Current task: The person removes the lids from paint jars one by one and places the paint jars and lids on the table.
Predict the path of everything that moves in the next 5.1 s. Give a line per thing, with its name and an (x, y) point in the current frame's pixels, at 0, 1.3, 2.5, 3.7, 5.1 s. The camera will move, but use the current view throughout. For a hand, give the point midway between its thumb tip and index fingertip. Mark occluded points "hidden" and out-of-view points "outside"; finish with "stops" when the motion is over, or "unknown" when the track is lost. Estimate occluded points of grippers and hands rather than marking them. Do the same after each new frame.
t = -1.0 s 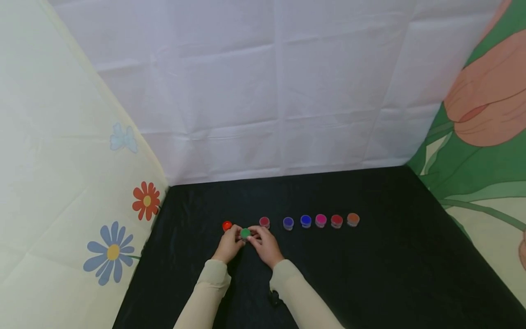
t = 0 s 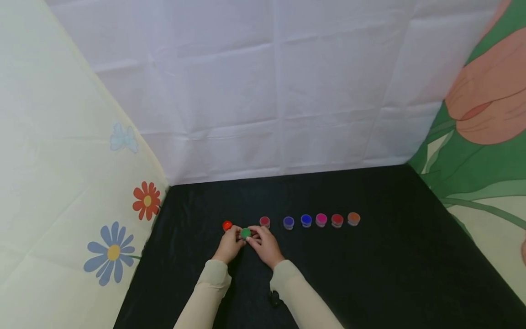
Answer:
green paint jar: (246, 237) (245, 235) (246, 235) (246, 225) (245, 223)
green jar lid: (246, 233) (245, 232) (255, 236) (252, 247) hidden
left hand: (254, 238) (254, 238) (256, 238) (254, 226) (268, 227)
right hand: (258, 234) (257, 234) (265, 237) (259, 250) (280, 232)

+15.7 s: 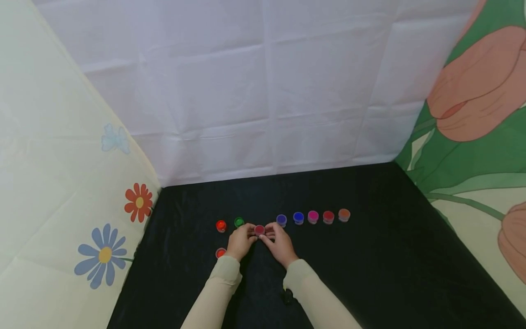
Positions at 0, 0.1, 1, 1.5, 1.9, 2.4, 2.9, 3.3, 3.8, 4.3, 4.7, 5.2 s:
dark red paint jar: (260, 233) (260, 233) (259, 232) (259, 233) (259, 232) (259, 232) (261, 230) (259, 227) (259, 222) stops
dark red jar lid: (260, 229) (260, 229) (259, 229) (259, 229) (259, 227) (264, 227) (269, 233) (268, 239) (265, 245) (264, 246) stops
left hand: (268, 234) (268, 234) (268, 234) (268, 234) (268, 234) (269, 234) (271, 233) (270, 229) (268, 224) (268, 223) (267, 223) (275, 226)
right hand: (273, 233) (273, 232) (271, 232) (272, 232) (272, 231) (276, 228) (282, 235) (278, 240) (272, 247) (271, 249) (272, 248) (293, 237)

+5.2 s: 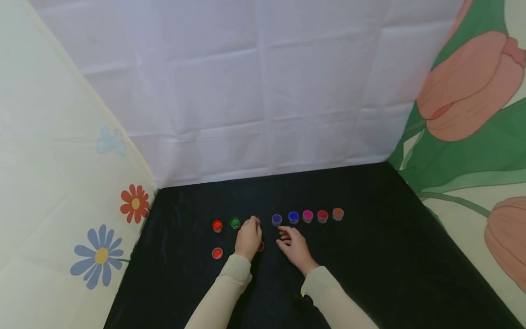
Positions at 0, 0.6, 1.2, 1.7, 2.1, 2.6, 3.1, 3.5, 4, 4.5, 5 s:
purple paint jar: (276, 219) (276, 220) (275, 228) (275, 232) stops
left hand: (270, 225) (282, 222) (284, 229) (283, 234) stops
right hand: (288, 236) (292, 225) (290, 231) stops

